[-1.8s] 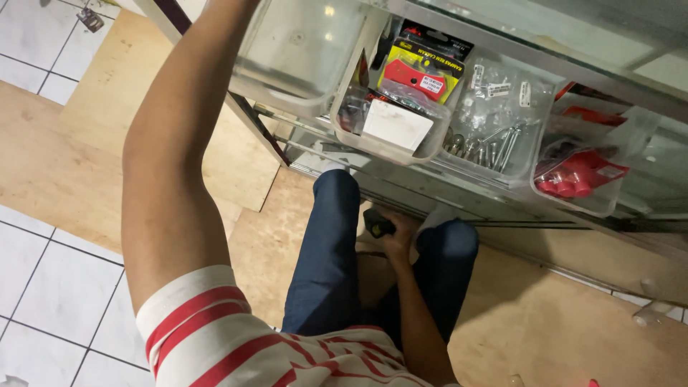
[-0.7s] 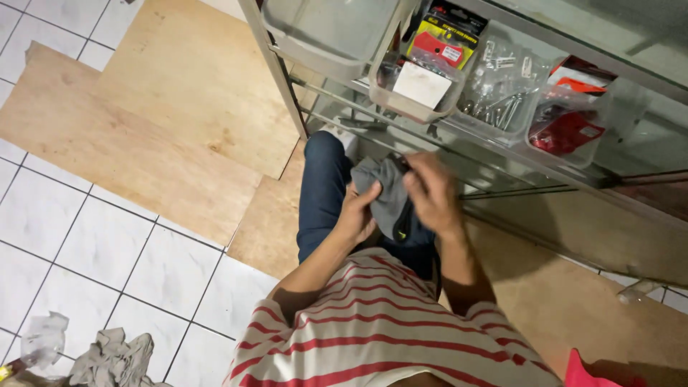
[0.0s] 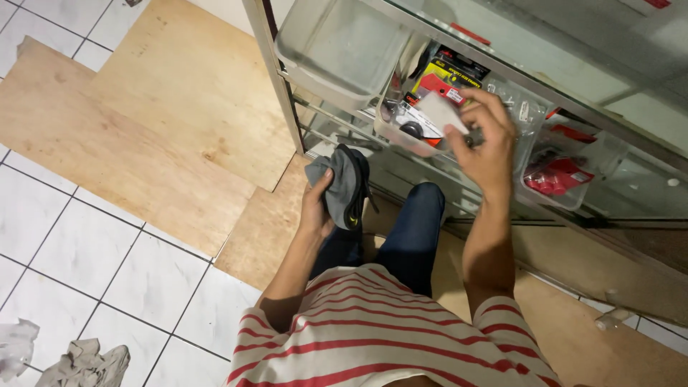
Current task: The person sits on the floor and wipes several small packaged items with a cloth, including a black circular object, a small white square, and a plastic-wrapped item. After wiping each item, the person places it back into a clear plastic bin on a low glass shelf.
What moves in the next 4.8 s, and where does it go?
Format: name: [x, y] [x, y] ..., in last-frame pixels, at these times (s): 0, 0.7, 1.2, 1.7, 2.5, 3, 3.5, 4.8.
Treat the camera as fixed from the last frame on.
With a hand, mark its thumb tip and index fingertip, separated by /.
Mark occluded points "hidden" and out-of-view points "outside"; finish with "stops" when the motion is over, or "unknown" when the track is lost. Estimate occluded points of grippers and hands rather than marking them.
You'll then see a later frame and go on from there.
gray cloth: [343, 185] [331, 179] [312, 185] [313, 181] [320, 186] [309, 194] [314, 190] [320, 192]
white-backed orange parts packet: [442, 113] [339, 36] outside outside [359, 13] [348, 7] outside outside
carded black circular part: [417, 125] [417, 125] [417, 125] [417, 125] [417, 125] [417, 125] [417, 125] [337, 30]
left hand: [329, 172]/[338, 162] [317, 167]/[326, 154] [297, 173]/[304, 163] [300, 169]/[307, 160] [308, 173]/[314, 164] [296, 183]/[300, 176] [303, 178]/[306, 171] [308, 181]/[312, 172]
right hand: [450, 127]/[461, 122] [328, 65]/[328, 27] outside outside [390, 17]/outside unknown

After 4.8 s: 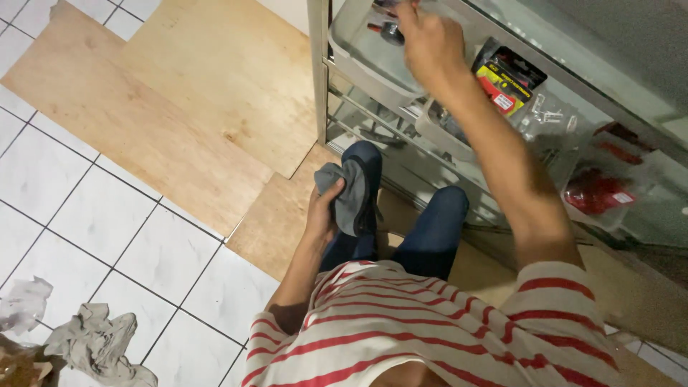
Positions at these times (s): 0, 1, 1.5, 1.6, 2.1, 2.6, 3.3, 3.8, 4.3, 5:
gray cloth: [348, 193] [324, 189] [323, 187] [324, 186] [333, 184] [363, 193] [355, 193] [339, 192] [339, 192] [357, 204]
carded black circular part: [390, 30] hidden hidden hidden hidden hidden hidden hidden hidden outside
clear bag with round dark metal part: hidden [445, 110] [445, 110] [445, 110] [445, 110] [474, 124] [409, 45] [401, 17] outside [387, 15]
red-topped packet of metal rollers: [496, 98] [496, 98] [496, 98] [496, 98] [496, 98] [496, 98] [496, 98] [496, 98] [496, 98] [460, 124]
left hand: [339, 181]/[342, 172] [314, 175]/[318, 168] [314, 175]/[319, 168] [315, 175]/[319, 168] [323, 172]/[329, 163] [358, 180]/[364, 169] [347, 180]/[354, 172] [329, 179]/[335, 171] [332, 180]/[336, 172] [356, 190]/[366, 190]

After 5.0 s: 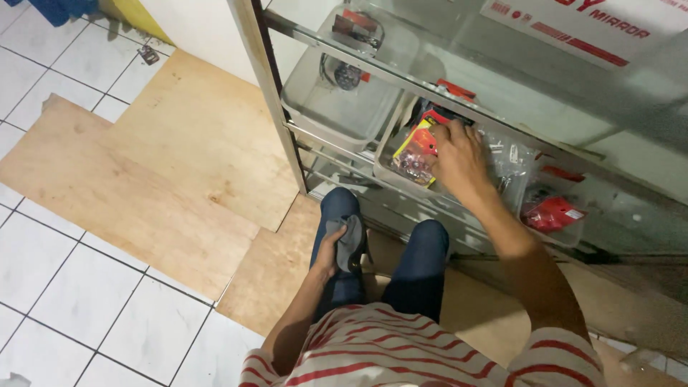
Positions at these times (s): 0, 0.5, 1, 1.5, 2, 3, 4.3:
gray cloth: [347, 241] [348, 243] [347, 238] [330, 151] [328, 157] stops
red-topped packet of metal rollers: [417, 153] [396, 154] [336, 75] [339, 69] [338, 73] [333, 79] hidden
yellow and black brake pad pack: [414, 138] [414, 138] [414, 138] [414, 138] [414, 138] [418, 136] [331, 74]
left hand: [344, 227]/[354, 226] [344, 228]/[352, 225] [350, 229]/[345, 217] [334, 163]/[323, 121] [331, 169]/[322, 134] [331, 166]/[319, 126] [332, 169]/[316, 129]
right hand: [424, 160]/[433, 131] [404, 163]/[395, 148] [344, 80]/[341, 60] [346, 52]/[346, 41] [341, 63]/[342, 40] [429, 144]/[440, 118] [333, 65]/[333, 32]

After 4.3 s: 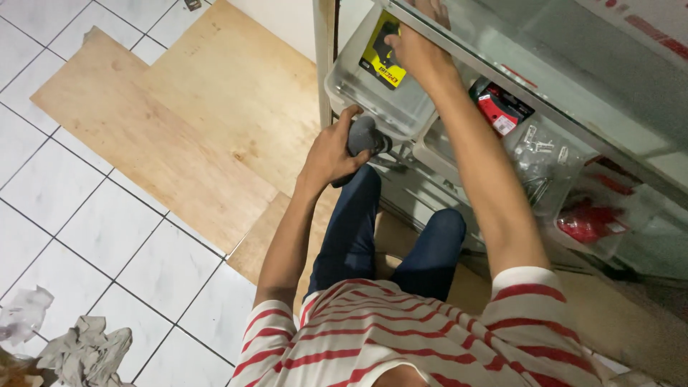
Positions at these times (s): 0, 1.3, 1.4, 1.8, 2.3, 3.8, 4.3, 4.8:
red packet of small red parts: [497, 114] [457, 135] [411, 112] [367, 53] [360, 89] [360, 89] [360, 89] [353, 86]
black card pack with metal ring: hidden [479, 117] [479, 117] [479, 117] [463, 124] [382, 68] [370, 50] [383, 37]
right hand: [386, 43]/[395, 6] [467, 129]/[481, 114] [425, 106]/[436, 86] [374, 44]/[377, 23] [461, 98]/[476, 74] [411, 77]/[407, 59] [396, 32]/[397, 19] [363, 105]/[351, 99]

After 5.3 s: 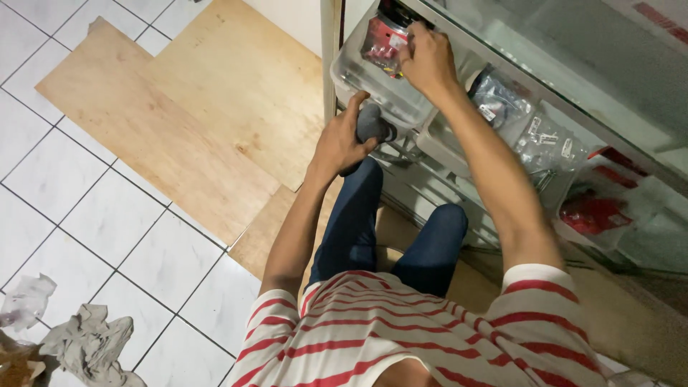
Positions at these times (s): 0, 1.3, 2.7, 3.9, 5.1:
red packet of small red parts: [385, 45] [393, 31] stops
labeled plastic bag with dark ring: [497, 102] [495, 101] [369, 66] [369, 66] hidden
clear plastic bag with black ring: hidden hidden [477, 123] [385, 77] [362, 68]
right hand: [402, 45]/[408, 34] [493, 114]/[515, 80] [406, 68]/[417, 46] [400, 86]/[416, 56] [365, 88]/[388, 49]

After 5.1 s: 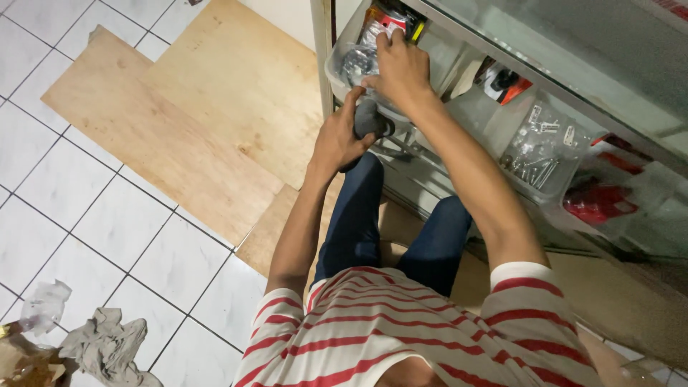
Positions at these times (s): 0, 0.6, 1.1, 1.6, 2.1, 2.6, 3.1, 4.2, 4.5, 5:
small black and orange parts packet: [503, 82] [498, 83] [437, 87] [359, 64] [372, 81] stops
orange and white card with black round part: [464, 80] [464, 80] [464, 80] [464, 80] [464, 80] [473, 87] [402, 93] [367, 56] stops
left hand: [373, 135]/[361, 84] [374, 133]/[364, 83] [372, 133]/[360, 84] [373, 136]/[360, 86] [372, 134]/[361, 81] [371, 134]/[360, 71] [372, 134]/[350, 68] [373, 131]/[350, 65] stops
right hand: [365, 83]/[386, 42] [519, 75]/[522, 61] [457, 90]/[463, 86] [371, 58]/[372, 50] [397, 54]/[404, 39] [492, 97]/[474, 85] [431, 98]/[424, 84] [442, 80]/[447, 54] [450, 129]/[466, 90] [477, 118]/[477, 107]

